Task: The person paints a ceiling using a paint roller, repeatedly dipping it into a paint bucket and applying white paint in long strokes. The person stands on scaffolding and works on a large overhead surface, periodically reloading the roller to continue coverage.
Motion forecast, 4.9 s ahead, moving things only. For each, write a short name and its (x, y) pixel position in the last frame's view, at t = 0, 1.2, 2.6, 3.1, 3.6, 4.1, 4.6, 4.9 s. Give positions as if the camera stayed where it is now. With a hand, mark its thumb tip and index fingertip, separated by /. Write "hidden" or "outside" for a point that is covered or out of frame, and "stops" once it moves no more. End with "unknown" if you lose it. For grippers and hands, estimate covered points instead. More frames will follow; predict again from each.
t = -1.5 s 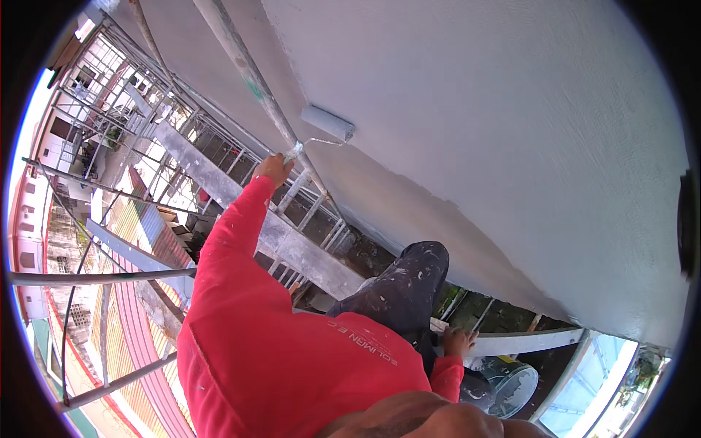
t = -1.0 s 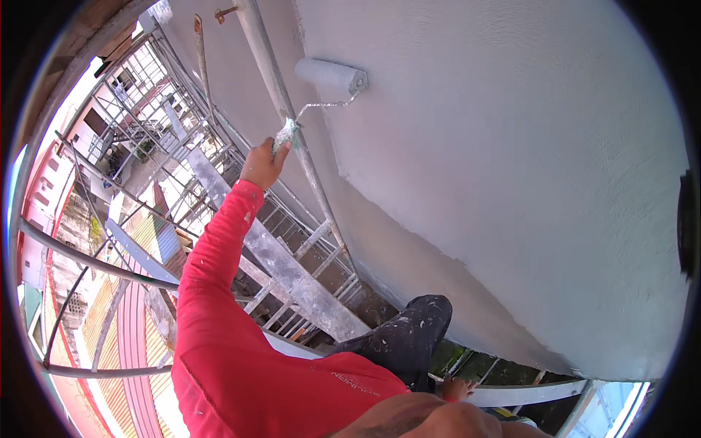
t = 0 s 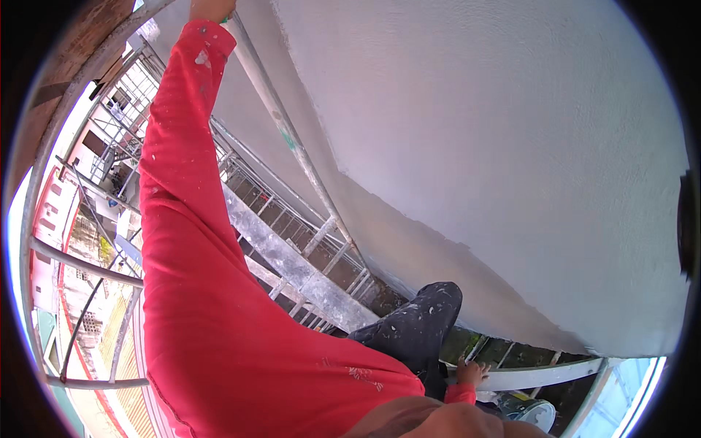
paint roller with green handle: hidden (310, 153) (283, 73) (319, 177) (326, 202) (321, 193) (325, 198) (330, 201)
left hand: outside (315, 166)/(303, 169) (296, 73)/(284, 75) (322, 189)/(310, 189) (329, 213)/(318, 210) (318, 207)/(307, 207) (323, 210)/(314, 209) (328, 210)/(317, 209)

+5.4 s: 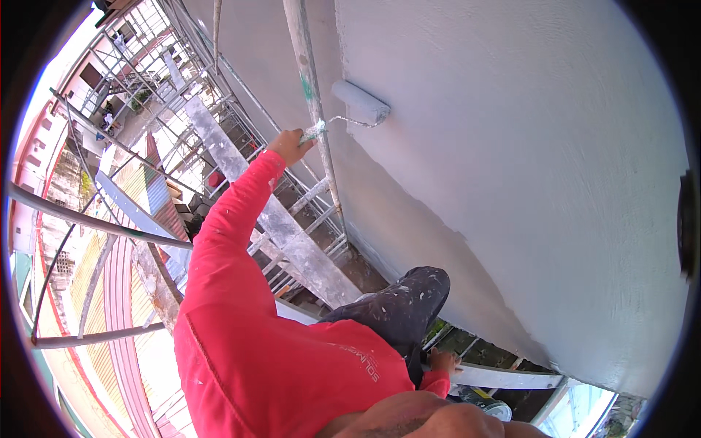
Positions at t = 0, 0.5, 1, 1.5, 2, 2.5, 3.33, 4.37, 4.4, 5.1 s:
paint roller with green handle: (319, 128) (297, 31) (300, 47) (303, 61) (306, 124) (327, 149) (299, 75) outside outside (323, 144)
left hand: (314, 141)/(298, 140) (290, 49)/(273, 54) outside (283, 90)/(278, 86) (285, 143)/(288, 135) (309, 162)/(310, 156) (275, 99)/(278, 91) (280, 11)/(274, 9) (281, 25)/(274, 23) (316, 165)/(315, 154)

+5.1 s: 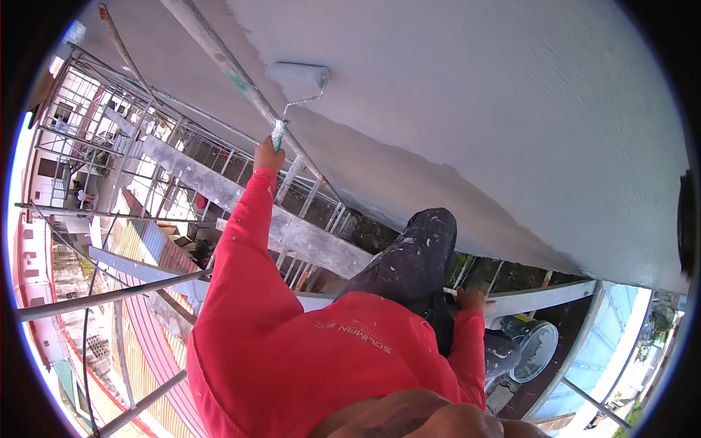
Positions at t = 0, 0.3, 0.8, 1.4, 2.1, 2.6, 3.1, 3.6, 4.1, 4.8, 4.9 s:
paint roller with green handle: (279, 126) (306, 155) (328, 155) (255, 18) hidden (331, 95) (356, 171) (361, 177) (361, 175) (359, 152) (359, 129)
left hand: (279, 149)/(275, 139) (298, 177)/(296, 169) (316, 179)/(310, 171) (264, 53)/(252, 47) outside (341, 119)/(330, 114) (355, 192)/(345, 186) (355, 202)/(349, 194) (356, 201)/(349, 193) (367, 170)/(353, 169) (370, 145)/(354, 148)

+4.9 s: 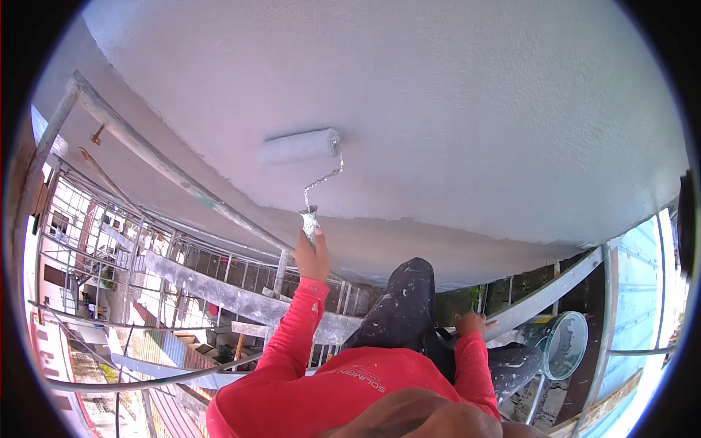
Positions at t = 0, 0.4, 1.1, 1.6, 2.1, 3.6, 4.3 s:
paint roller with green handle: (309, 217) (269, 150) (472, 284) (441, 262) (439, 256) (604, 36) (612, 51)
left hand: (320, 228)/(311, 234) (291, 165)/(294, 172) (470, 312)/(469, 304) (393, 275)/(388, 272) (347, 307)/(340, 308) (354, 311)/(345, 314) (356, 309)/(348, 314)
right hand: (457, 316)/(468, 318) (463, 307)/(470, 310) (451, 310)/(459, 307) (428, 287)/(432, 289) (425, 285)/(429, 288) (620, 111)/(580, 101) (620, 83)/(591, 76)

